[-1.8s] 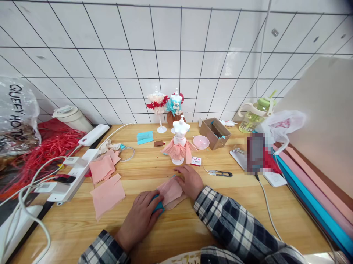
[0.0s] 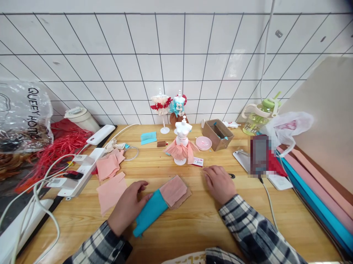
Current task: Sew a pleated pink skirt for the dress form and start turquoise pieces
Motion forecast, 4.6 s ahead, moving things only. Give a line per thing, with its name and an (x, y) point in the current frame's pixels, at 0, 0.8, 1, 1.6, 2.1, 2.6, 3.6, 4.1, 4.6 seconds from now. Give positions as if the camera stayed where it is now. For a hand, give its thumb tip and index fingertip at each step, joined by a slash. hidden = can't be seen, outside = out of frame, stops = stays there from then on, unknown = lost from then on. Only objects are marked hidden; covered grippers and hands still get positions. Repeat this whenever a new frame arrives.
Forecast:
pink crepe paper rectangle: (175, 191) (175, 191) (175, 191) (175, 191) (175, 191) (175, 191) (161, 186) (170, 173) (172, 168)
long turquoise crepe paper strip: (152, 210) (161, 200) (162, 200) (163, 197) (163, 196) (163, 196) (142, 219) (154, 197) (157, 194)
black thread snips: (229, 175) (201, 207) (193, 216) (184, 210) (184, 211) (181, 210) (164, 201) (172, 188) (174, 187)
left hand: (151, 192)/(148, 185) (163, 216)/(161, 207) (166, 213)/(162, 207) (165, 207)/(164, 205) (170, 209)/(165, 205) (171, 209)/(166, 205) (151, 205)/(157, 204) (163, 190)/(166, 181) (165, 189)/(167, 179)
right hand: (204, 174)/(202, 170) (204, 196)/(204, 199) (188, 223)/(186, 221) (180, 198)/(176, 211) (175, 199)/(175, 213) (174, 198)/(174, 212) (165, 205)/(169, 213) (171, 189)/(173, 200) (173, 185)/(175, 196)

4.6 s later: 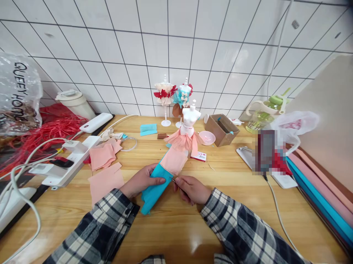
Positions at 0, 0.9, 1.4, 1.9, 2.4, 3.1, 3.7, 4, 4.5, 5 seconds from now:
pink crepe paper rectangle: (174, 159) (174, 162) (175, 161) (175, 161) (174, 163) (178, 163) (190, 160) stops
long turquoise crepe paper strip: (156, 187) (157, 189) (157, 187) (158, 188) (158, 187) (162, 187) (162, 179) (163, 180) (162, 180) (160, 177)

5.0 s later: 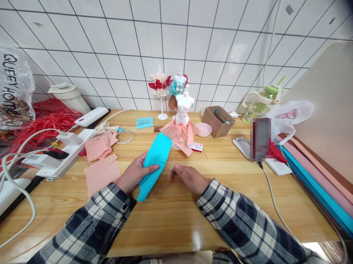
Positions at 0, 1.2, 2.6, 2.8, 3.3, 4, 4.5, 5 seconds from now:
long turquoise crepe paper strip: (154, 166) (158, 167) (159, 172) (159, 171) (159, 171) (160, 172) (161, 174) (161, 176)
left hand: (160, 166)/(159, 158) (163, 169)/(162, 157) (165, 170)/(165, 155) (164, 168)/(164, 153) (164, 168)/(163, 154) (165, 170)/(165, 153) (165, 170)/(165, 152) (168, 173)/(168, 153)

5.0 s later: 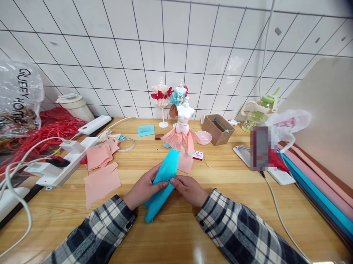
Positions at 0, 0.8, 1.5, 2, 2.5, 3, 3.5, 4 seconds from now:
long turquoise crepe paper strip: (162, 185) (163, 185) (163, 186) (164, 187) (164, 190) stops

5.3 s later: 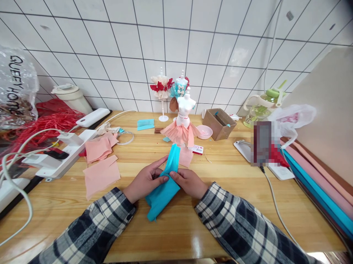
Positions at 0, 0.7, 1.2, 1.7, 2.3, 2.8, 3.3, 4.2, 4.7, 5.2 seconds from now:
pink crepe paper rectangle: (186, 157) (186, 157) (186, 157) (186, 157) (186, 157) (186, 157) (186, 157) (173, 156) (140, 162) (137, 166)
long turquoise crepe paper strip: (163, 191) (163, 192) (163, 192) (163, 196) (136, 191) (127, 194) (134, 163) (148, 170) (143, 174) (140, 176)
short folded turquoise paper piece: hidden hidden hidden hidden (163, 164) (166, 176) (170, 178) (169, 187) stops
black thread snips: hidden hidden hidden hidden (182, 183) (171, 186) (179, 172) (186, 164) (158, 172) (159, 174)
left hand: (169, 177)/(168, 157) (169, 178)/(167, 157) (168, 177)/(167, 157) (169, 180)/(168, 159) (151, 175)/(156, 159) (146, 181)/(155, 168) (136, 152)/(131, 140) (144, 177)/(147, 172) (139, 166)/(141, 165) (140, 164)/(142, 162)
right hand: (170, 173)/(171, 183) (170, 173)/(173, 184) (170, 171)/(173, 183) (169, 174)/(173, 184) (171, 190)/(173, 190) (176, 185)/(169, 185) (178, 175)/(176, 168) (187, 164)/(182, 161) (161, 173)/(156, 170) (164, 174)/(156, 171)

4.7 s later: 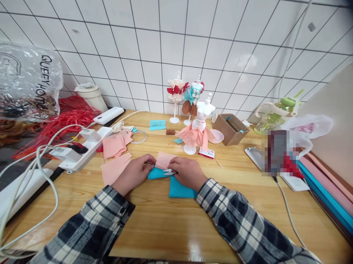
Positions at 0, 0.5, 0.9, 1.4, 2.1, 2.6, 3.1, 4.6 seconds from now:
pink crepe paper rectangle: (165, 161) (164, 165) (165, 165) (167, 165) (168, 166) (168, 166) (169, 166) (179, 156)
long turquoise crepe paper strip: (157, 173) (155, 175) (158, 177) (157, 176) (161, 177) (165, 176) (165, 176) (160, 155)
black thread snips: (170, 172) (172, 174) (175, 176) (187, 169) (184, 170) (185, 169) (186, 168) (180, 170)
left hand: (153, 165)/(155, 164) (155, 163)/(156, 161) (161, 172)/(162, 172) (163, 173)/(162, 172) (165, 176)/(167, 173) (166, 174)/(169, 171) (167, 175)/(169, 171) (165, 159)/(172, 159)
right hand: (174, 173)/(169, 169) (177, 175)/(168, 171) (180, 176)/(172, 174) (184, 170)/(179, 168) (181, 172)/(177, 170) (179, 171)/(176, 168) (182, 170)/(177, 167) (182, 172)/(179, 166)

